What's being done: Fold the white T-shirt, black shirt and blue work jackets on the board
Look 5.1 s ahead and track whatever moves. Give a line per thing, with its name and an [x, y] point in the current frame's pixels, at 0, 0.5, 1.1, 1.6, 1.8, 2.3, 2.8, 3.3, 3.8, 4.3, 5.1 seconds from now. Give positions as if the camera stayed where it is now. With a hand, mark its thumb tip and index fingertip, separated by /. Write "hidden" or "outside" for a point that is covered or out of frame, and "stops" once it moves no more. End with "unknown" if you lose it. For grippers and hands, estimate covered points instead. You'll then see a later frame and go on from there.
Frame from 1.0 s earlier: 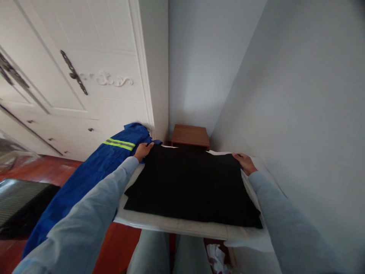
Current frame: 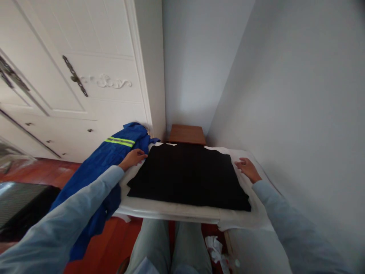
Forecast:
left hand: [149, 156]/[145, 155] [145, 183]/[139, 185] [137, 181]/[136, 179] [138, 176]/[139, 173] [138, 175]/[137, 172] [173, 188]/[170, 173] [170, 180]/[166, 170] [177, 163]/[173, 155] [168, 155]/[164, 148] [171, 153]/[170, 147] [163, 158]/[163, 150]

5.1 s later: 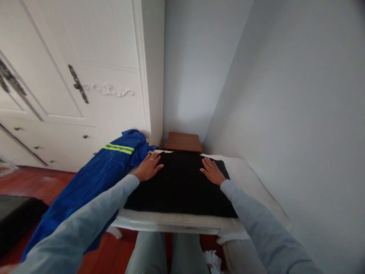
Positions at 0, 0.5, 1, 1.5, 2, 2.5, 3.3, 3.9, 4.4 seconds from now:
black shirt: [182, 183] [182, 183] [182, 183] [182, 183] [186, 182] [187, 183] [197, 183] stops
left hand: [161, 165]/[161, 157] [157, 181]/[156, 172] [148, 186]/[143, 176] [142, 197]/[133, 187] [137, 197]/[134, 195] [142, 190]/[139, 188] [170, 196]/[176, 193] [165, 196]/[171, 188] [167, 206]/[176, 201]
right hand: [199, 169]/[201, 160] [208, 192]/[207, 180] [243, 204]/[241, 193] [237, 214]/[239, 199] [193, 241]/[189, 221] [162, 221]/[161, 216] [158, 217]/[158, 218] [179, 191]/[170, 202] [170, 170]/[173, 168]

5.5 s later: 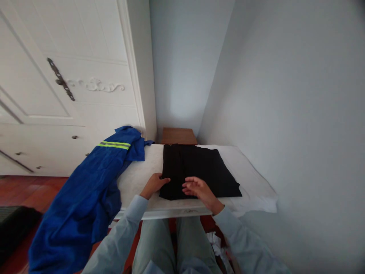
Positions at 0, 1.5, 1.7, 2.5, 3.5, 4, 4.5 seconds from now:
black shirt: [195, 170] [192, 172] [192, 172] [200, 170] [247, 182] [251, 174] [238, 179]
left hand: [171, 179]/[167, 181] [158, 188]/[157, 184] [161, 181]/[160, 179] [168, 169]/[167, 163] [206, 154]/[208, 151] [212, 134]/[210, 135] [205, 151]/[203, 153]
right hand: [186, 184]/[186, 180] [218, 151]/[217, 154] unknown

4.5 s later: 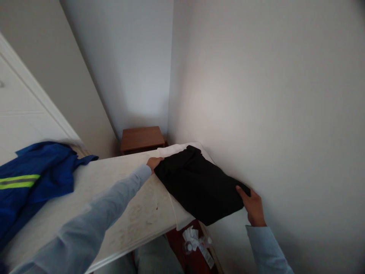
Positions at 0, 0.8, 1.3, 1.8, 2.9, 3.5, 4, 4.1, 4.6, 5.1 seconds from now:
black shirt: [200, 183] [198, 183] [196, 186] [193, 194] [192, 192] [197, 191] [198, 189] [198, 189] [198, 186] [194, 186]
left hand: [164, 157]/[163, 159] [164, 162]/[162, 161] [163, 159]/[163, 162] [163, 162]/[160, 164] [163, 163]/[161, 160] [170, 155]/[169, 153] [169, 150]/[163, 147] [170, 153]/[165, 147] [167, 166]/[174, 157] unknown
right hand: [237, 184]/[238, 182] [227, 204]/[227, 197] unknown

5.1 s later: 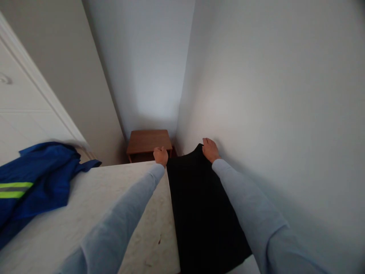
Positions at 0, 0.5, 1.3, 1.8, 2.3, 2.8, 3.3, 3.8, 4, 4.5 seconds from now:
right hand: [204, 146]/[202, 139] [201, 157]/[202, 154] [246, 222]/[251, 213] [261, 239]/[265, 250] [263, 242]/[263, 241] [213, 183]/[214, 173] [207, 170]/[212, 164] [201, 158]/[206, 153] stops

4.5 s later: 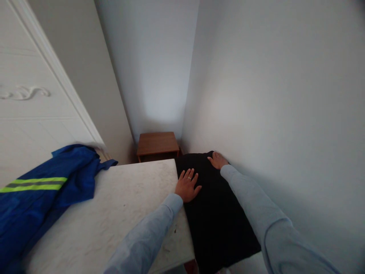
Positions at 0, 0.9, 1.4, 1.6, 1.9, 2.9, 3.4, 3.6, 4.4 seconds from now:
blue work jacket with reflective stripe: [31, 207] [31, 207] [31, 207] [31, 207] [31, 207] [31, 207] [31, 207] outside hidden
left hand: [201, 186]/[198, 174] [205, 195]/[206, 185] [202, 191]/[205, 186] [201, 191]/[206, 184] [207, 196]/[208, 189] outside/[228, 255] [91, 213]/[95, 196] [44, 215]/[35, 201] outside
right hand: [208, 157]/[213, 153] [180, 155]/[185, 159] [202, 182]/[202, 174] [226, 192]/[228, 182] [231, 198]/[233, 186] [236, 226]/[234, 208] outside/[183, 271] outside outside/[112, 259]

